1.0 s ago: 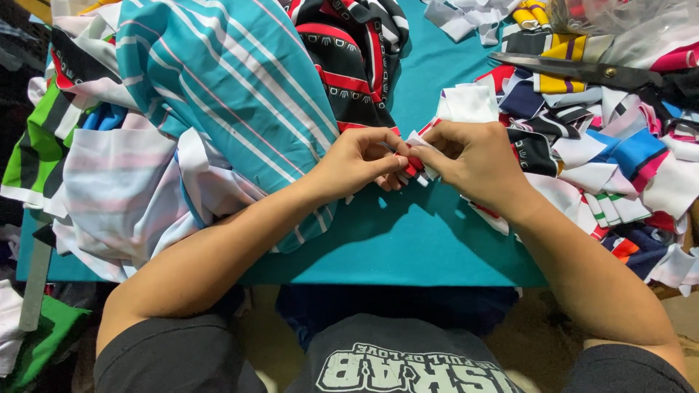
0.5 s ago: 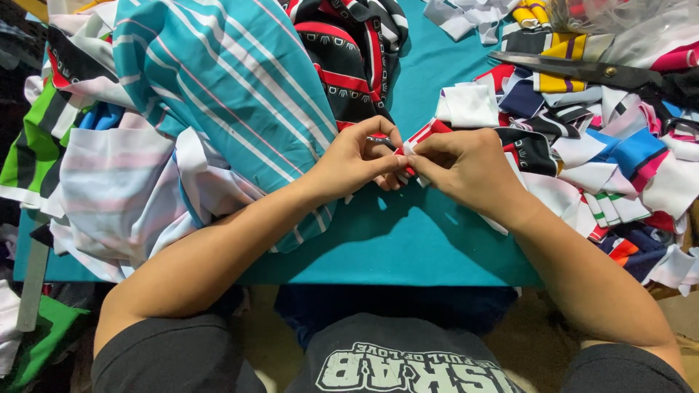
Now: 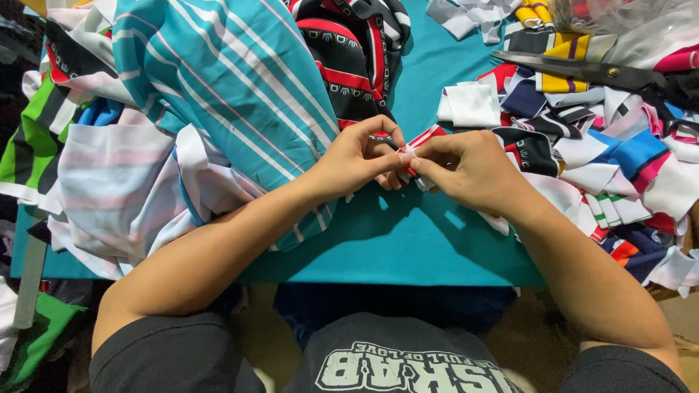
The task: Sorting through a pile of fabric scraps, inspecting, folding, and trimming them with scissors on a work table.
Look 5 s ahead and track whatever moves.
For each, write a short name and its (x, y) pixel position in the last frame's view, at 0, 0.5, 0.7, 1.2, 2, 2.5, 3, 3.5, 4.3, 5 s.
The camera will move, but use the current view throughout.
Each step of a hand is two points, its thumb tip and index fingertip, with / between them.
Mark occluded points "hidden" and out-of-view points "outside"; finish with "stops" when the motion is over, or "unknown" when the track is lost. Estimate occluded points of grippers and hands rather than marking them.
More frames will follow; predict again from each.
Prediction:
red fabric strip with black and white edge: (423, 147) (423, 149) (425, 150) (426, 152) (437, 200) (429, 199) (423, 202) (426, 200) (433, 190) (439, 154)
left hand: (408, 159)/(411, 147) (402, 138)/(414, 132) (399, 131)/(415, 131) (435, 190)/(454, 132) (384, 206)/(387, 205) (385, 201)/(395, 193) (386, 200)/(389, 195) (414, 192)/(408, 187) (430, 216)/(433, 205) (424, 153)/(432, 151)
right hand: (410, 166)/(407, 163) (409, 177)/(406, 169) (418, 168)/(413, 167) (464, 153)/(463, 137) (476, 200)/(471, 191) (473, 200)/(467, 191) (475, 202)/(467, 197) (449, 204)/(445, 196) (442, 186)/(435, 184) (450, 160)/(444, 148)

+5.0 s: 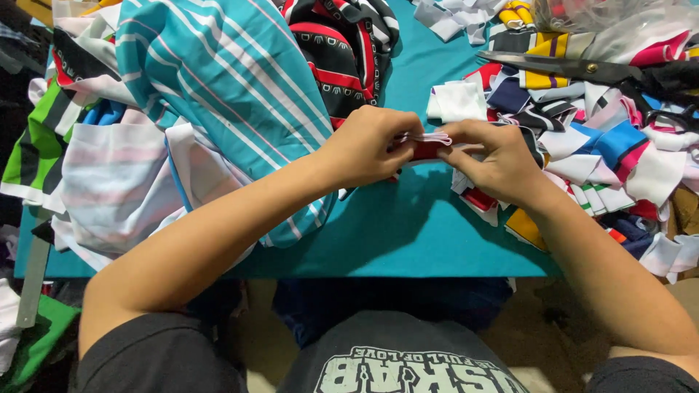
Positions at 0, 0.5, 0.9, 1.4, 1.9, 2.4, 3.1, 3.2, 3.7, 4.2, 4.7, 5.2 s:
red fabric strip with black and white edge: (426, 146) (423, 151) (418, 131) (422, 136) (422, 135) (418, 137) (413, 155) (414, 158) (410, 152) (416, 146) (420, 139) (417, 138)
left hand: (412, 146)/(419, 144) (414, 156)/(412, 153) (403, 139)/(403, 133) (406, 147)/(412, 131) (406, 142)/(409, 135) (410, 132)/(403, 126) (422, 158)/(417, 154) (422, 163)/(419, 157) (409, 137)/(414, 128) (407, 140)/(411, 128) (409, 129)/(414, 117) (411, 138)/(418, 121)
right hand: (436, 152)/(431, 141) (436, 153)/(428, 141) (431, 139)/(423, 129) (436, 142)/(427, 133) (434, 142)/(430, 130) (423, 147)/(425, 138) (419, 164)/(406, 126) (416, 166)/(402, 131) (415, 157)/(406, 141) (423, 152)/(414, 125) (442, 137)/(424, 127) (422, 146)/(416, 133)

